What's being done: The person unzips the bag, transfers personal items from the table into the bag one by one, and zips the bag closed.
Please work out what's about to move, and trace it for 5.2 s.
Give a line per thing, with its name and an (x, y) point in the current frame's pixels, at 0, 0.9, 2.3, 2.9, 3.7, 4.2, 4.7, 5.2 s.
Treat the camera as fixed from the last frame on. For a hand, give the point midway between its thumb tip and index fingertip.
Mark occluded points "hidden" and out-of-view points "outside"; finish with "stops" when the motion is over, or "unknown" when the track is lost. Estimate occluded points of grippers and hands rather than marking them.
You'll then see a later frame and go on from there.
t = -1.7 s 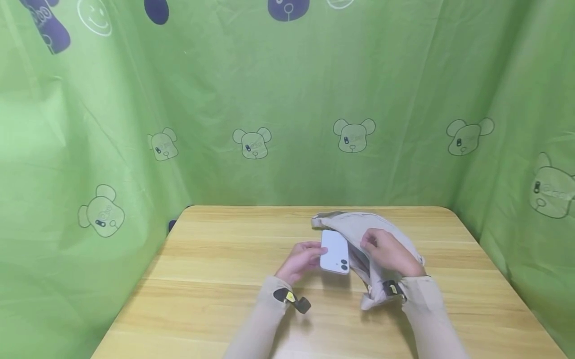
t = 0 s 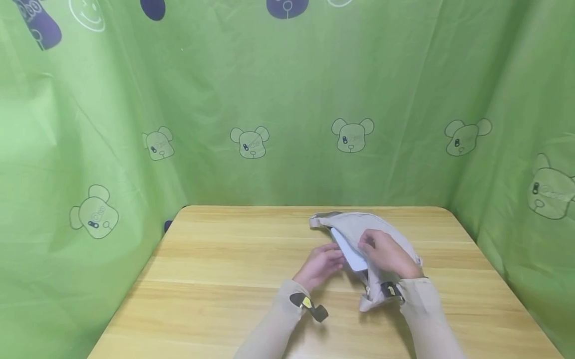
left hand: (356, 248) (356, 245) (357, 244) (359, 240) (342, 243) (324, 231) (317, 221) (325, 214)
right hand: (372, 246) (372, 247) (371, 247) (370, 248) (374, 242) (397, 246) (438, 254) (435, 270)

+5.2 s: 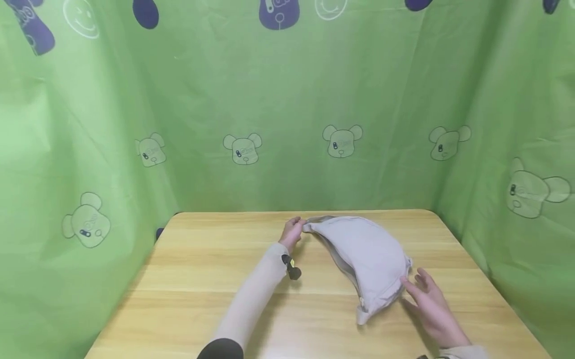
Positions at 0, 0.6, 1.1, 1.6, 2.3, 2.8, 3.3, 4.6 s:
light gray crescent zip bag: (368, 255) (368, 256) (362, 254) (348, 252) (323, 245) (307, 241) (302, 239) (300, 236)
left hand: (317, 217) (328, 225) (319, 232) (306, 240) (283, 253) (270, 260) (265, 260) (349, 254)
right hand: (423, 270) (413, 272) (408, 268) (400, 258) (374, 243) (355, 233) (351, 230) (357, 239)

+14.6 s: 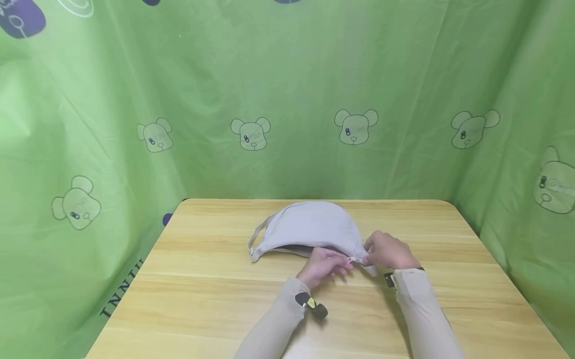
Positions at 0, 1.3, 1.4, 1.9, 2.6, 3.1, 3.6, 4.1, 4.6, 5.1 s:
left hand: (362, 259) (357, 257) (357, 257) (353, 255) (351, 257) (353, 256) (352, 256) (351, 255) (350, 255) (346, 253)

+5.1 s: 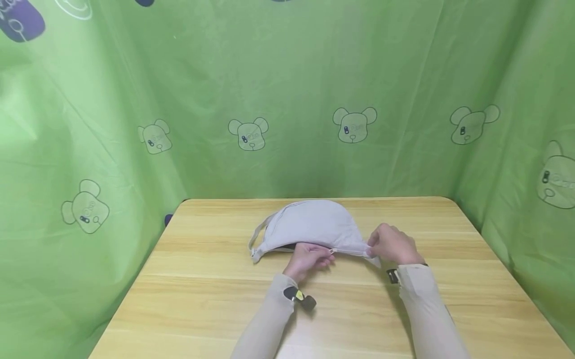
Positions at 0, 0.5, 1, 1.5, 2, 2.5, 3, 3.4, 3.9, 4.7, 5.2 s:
left hand: (345, 252) (341, 252) (341, 252) (341, 251) (339, 251) (339, 251) (337, 250) (336, 250) (335, 250) stops

